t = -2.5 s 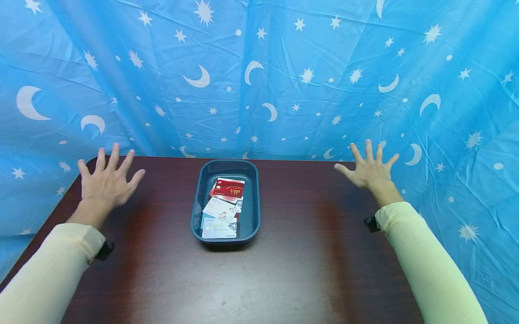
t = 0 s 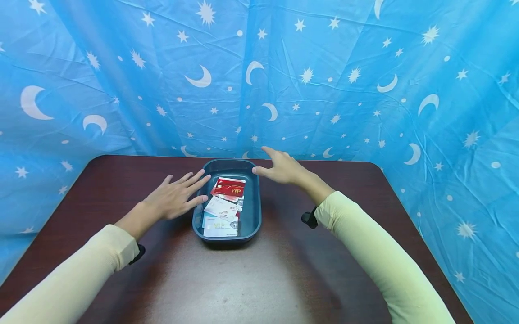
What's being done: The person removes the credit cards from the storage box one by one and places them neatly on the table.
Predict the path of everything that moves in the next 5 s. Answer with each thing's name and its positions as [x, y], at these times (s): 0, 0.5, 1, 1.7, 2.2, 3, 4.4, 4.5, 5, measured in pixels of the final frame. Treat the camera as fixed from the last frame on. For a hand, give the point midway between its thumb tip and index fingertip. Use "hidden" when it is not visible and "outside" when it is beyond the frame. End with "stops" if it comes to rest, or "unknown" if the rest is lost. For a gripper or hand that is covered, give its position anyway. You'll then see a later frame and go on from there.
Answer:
red VIP card: [230, 187] [230, 187] [230, 187] [228, 187] [225, 187] [221, 188] stops
right hand: [251, 157] [237, 160] [230, 169] [228, 176] [224, 176] stops

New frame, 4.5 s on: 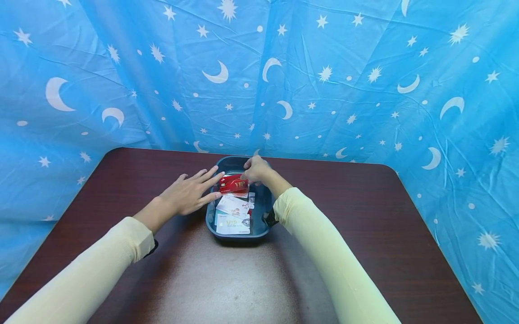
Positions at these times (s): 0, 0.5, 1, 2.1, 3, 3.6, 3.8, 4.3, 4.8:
red VIP card: [234, 184] [232, 182] [232, 182] [267, 149] [293, 170] [295, 177] stops
right hand: [236, 173] [236, 172] [233, 172] [272, 140] [298, 162] [300, 172] stops

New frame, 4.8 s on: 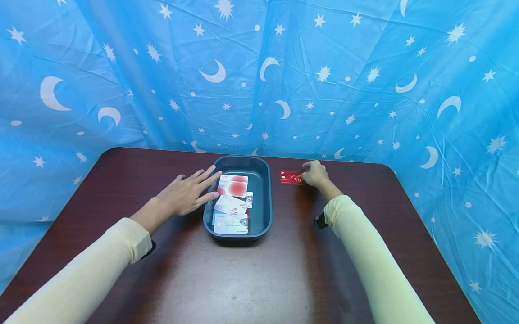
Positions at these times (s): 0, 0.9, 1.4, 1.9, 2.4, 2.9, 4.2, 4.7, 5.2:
white card with red circle: [233, 189] [233, 189] [233, 189] [233, 189] [231, 189] [231, 188] [229, 183] [241, 175] [258, 162]
right hand: [296, 169] [253, 151] [241, 162] [236, 176] [232, 178] [232, 177] [232, 178] [244, 166] [262, 154]

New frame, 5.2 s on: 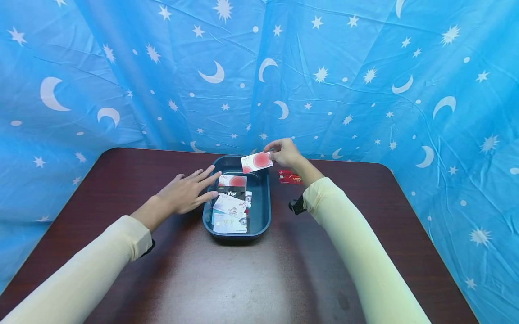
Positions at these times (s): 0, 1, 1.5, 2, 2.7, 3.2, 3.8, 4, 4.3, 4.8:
white card with red circle: [257, 162] [300, 161] [313, 167] [318, 175] [319, 179] stops
right hand: [261, 154] [305, 155] [318, 161] [322, 168] [325, 175] [323, 177] [322, 178] [322, 178] [322, 176] [306, 157]

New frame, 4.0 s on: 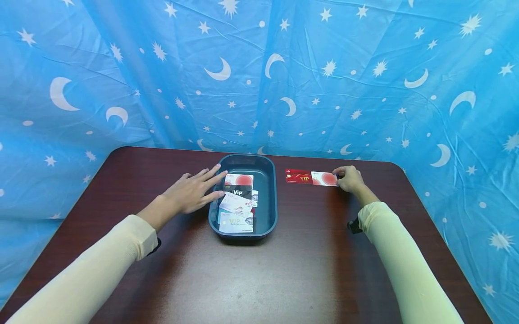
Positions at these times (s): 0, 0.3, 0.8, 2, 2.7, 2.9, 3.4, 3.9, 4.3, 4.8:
right hand: [331, 177] [330, 175] [314, 155] [255, 159] [243, 165] [243, 166] [239, 169] stops

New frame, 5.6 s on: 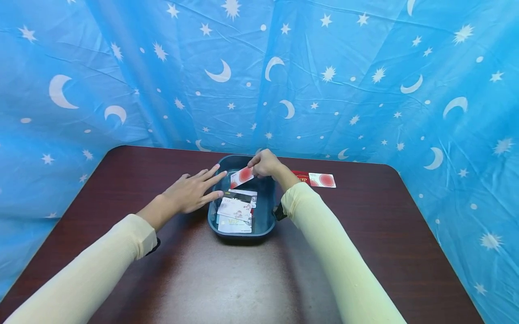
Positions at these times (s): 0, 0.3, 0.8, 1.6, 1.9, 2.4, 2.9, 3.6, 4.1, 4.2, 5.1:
white card with red circle: [242, 177] [247, 172] [259, 165] [291, 167] [295, 174] [300, 186] [300, 189] stops
right hand: [244, 170] [249, 166] [264, 161] [296, 164] [301, 171] [305, 182] [305, 187] [304, 190] [304, 192] [303, 192] [299, 170]

